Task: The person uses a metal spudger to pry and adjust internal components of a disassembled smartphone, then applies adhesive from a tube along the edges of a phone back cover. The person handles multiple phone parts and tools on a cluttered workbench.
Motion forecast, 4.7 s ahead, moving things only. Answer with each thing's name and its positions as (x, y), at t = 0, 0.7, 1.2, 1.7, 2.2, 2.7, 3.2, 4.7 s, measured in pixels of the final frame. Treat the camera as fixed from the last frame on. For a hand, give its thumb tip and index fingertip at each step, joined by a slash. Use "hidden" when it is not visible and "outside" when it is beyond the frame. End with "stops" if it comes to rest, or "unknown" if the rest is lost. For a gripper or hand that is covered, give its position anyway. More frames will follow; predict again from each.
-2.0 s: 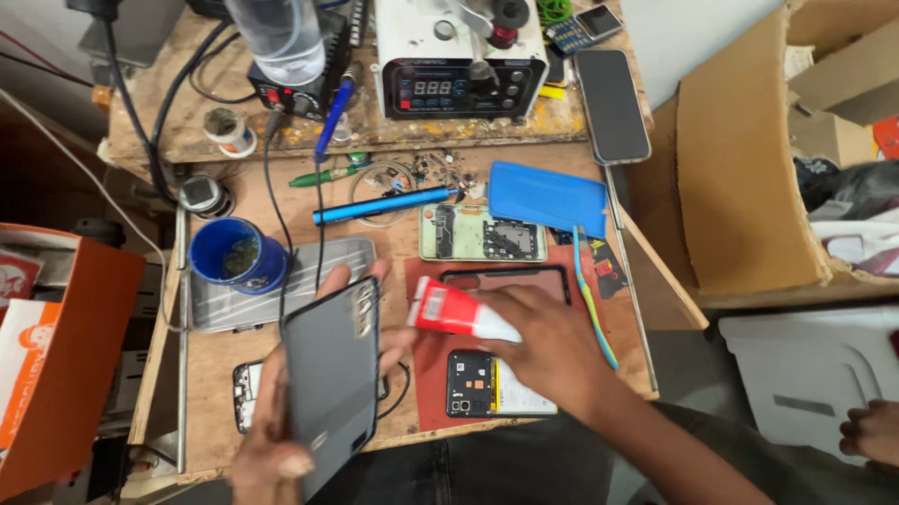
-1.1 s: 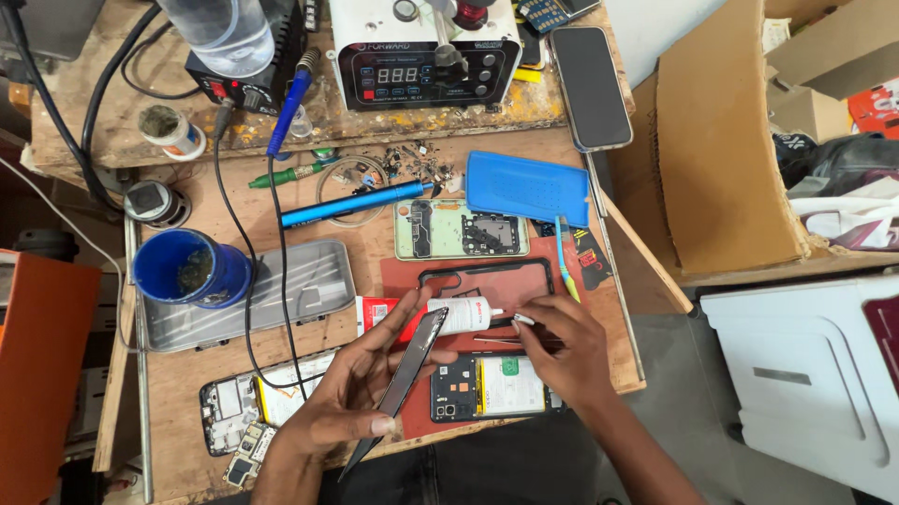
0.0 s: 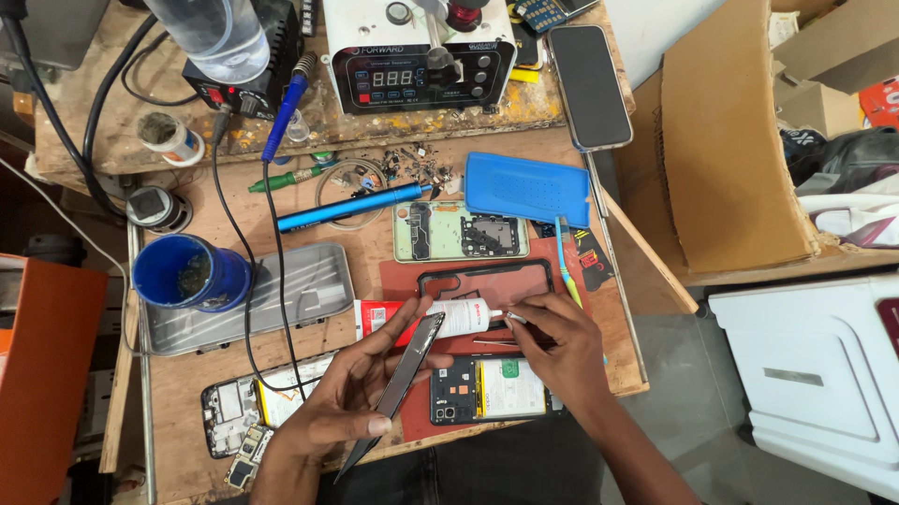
red and white glue tube: (427, 318) (428, 324) (431, 325) (426, 326) (424, 329) (418, 326) (534, 203) (525, 193)
black patterned phone back cover: (399, 387) (403, 393) (405, 393) (398, 393) (393, 392) (392, 393) (364, 402) (497, 388)
left hand: (379, 429)/(416, 318) (391, 438)/(423, 316) (395, 436)/(423, 316) (393, 433)/(420, 312) (380, 429)/(415, 314) (386, 433)/(410, 307) (342, 460)/(363, 293) (422, 417)/(416, 351)
right hand: (512, 324)/(512, 307) (526, 322)/(511, 309) (512, 323)/(503, 303) (512, 340)/(507, 317) (501, 345)/(502, 328) (505, 334)/(503, 326) (600, 217)/(589, 233) (520, 430)/(514, 387)

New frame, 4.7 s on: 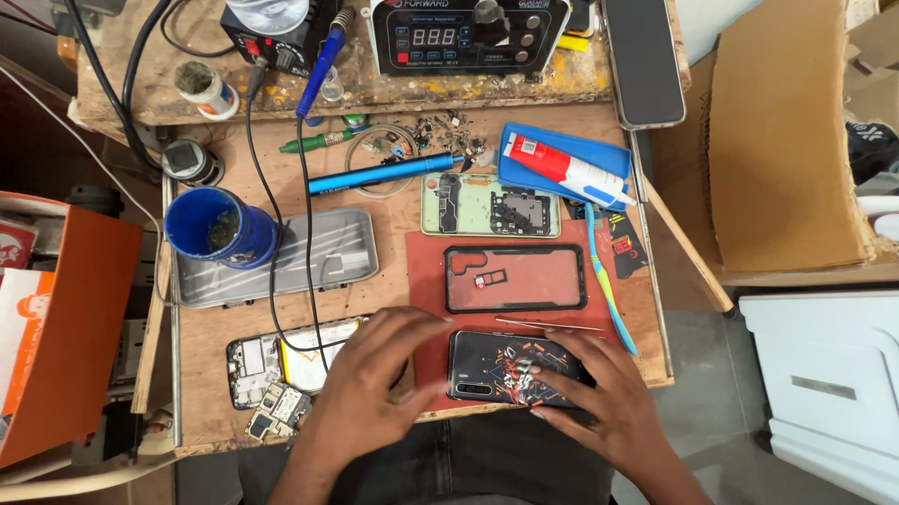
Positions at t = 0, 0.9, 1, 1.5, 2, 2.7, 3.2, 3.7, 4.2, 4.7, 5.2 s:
black patterned phone back cover: (520, 370) (517, 370) (518, 369) (518, 368) (526, 366) (550, 390) (535, 384) (530, 382) (530, 386) (512, 385) (503, 397)
black smartphone body: (520, 373) (520, 373) (520, 373) (519, 369) (527, 369) (551, 386) (537, 380) (532, 379) (531, 382) (514, 384) (505, 397)
left hand: (444, 393)/(443, 326) (456, 411)/(467, 331) (456, 412)/(469, 333) (453, 405)/(475, 348) (494, 390)/(491, 319) (526, 414)/(505, 391) (522, 401)/(500, 390) (522, 401)/(496, 393) (534, 409)/(515, 383) (526, 378)/(513, 377) (513, 367)/(517, 370)
right hand: (540, 414)/(538, 371) (539, 412)/(532, 370) (543, 413)/(536, 369) (569, 406)/(571, 348) (564, 407)/(577, 333) (575, 401)/(582, 378) (570, 397)/(562, 365) (570, 388)/(563, 364) (565, 389)/(562, 366) (560, 389)/(551, 348) (566, 375)/(541, 342)

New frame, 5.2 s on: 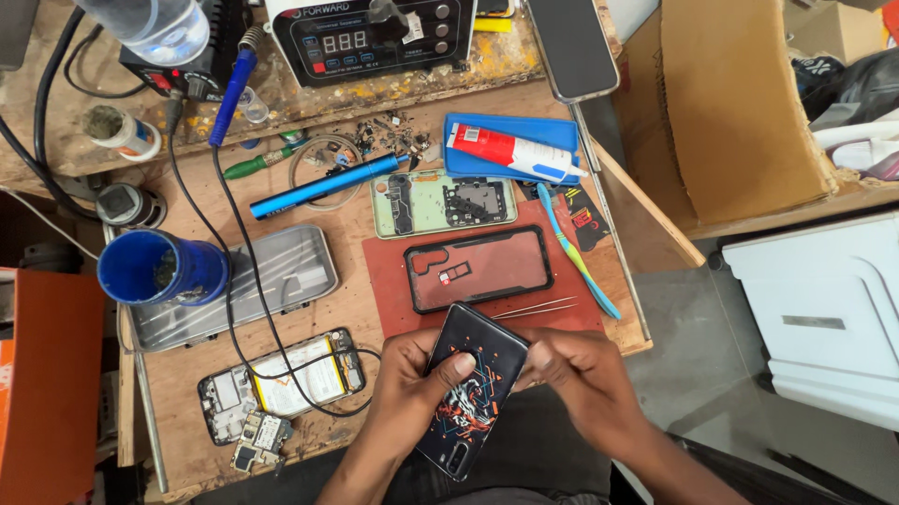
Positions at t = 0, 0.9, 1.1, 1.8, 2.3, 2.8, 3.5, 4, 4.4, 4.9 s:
black patterned phone back cover: (469, 391) (407, 385) (398, 386) (409, 392) (420, 392) (394, 393) (396, 391) (397, 390) (399, 389) (408, 392)
black smartphone body: (469, 391) (407, 385) (398, 386) (409, 392) (420, 392) (394, 393) (396, 391) (397, 390) (399, 389) (408, 392)
bunch of green rubber bands: hidden hidden hidden hidden (494, 245) (508, 265) (502, 275) (516, 310) (510, 315) (508, 310)
left hand: (474, 360)/(481, 362) (415, 375)/(404, 378) (404, 379)/(394, 386) (404, 394)/(397, 381) (415, 394)/(409, 384) (397, 389)/(388, 384) (400, 386)/(390, 384) (399, 386)/(386, 387) (401, 385)/(388, 387) (412, 387)/(393, 393)
right hand: (527, 359)/(501, 330) (472, 359)/(455, 352) (539, 199)/(525, 175) outside (505, 236)/(489, 221) (535, 254)/(520, 239) (516, 266)/(514, 257) (540, 250)/(540, 237) (516, 305)/(509, 294) (512, 310)/(509, 302)

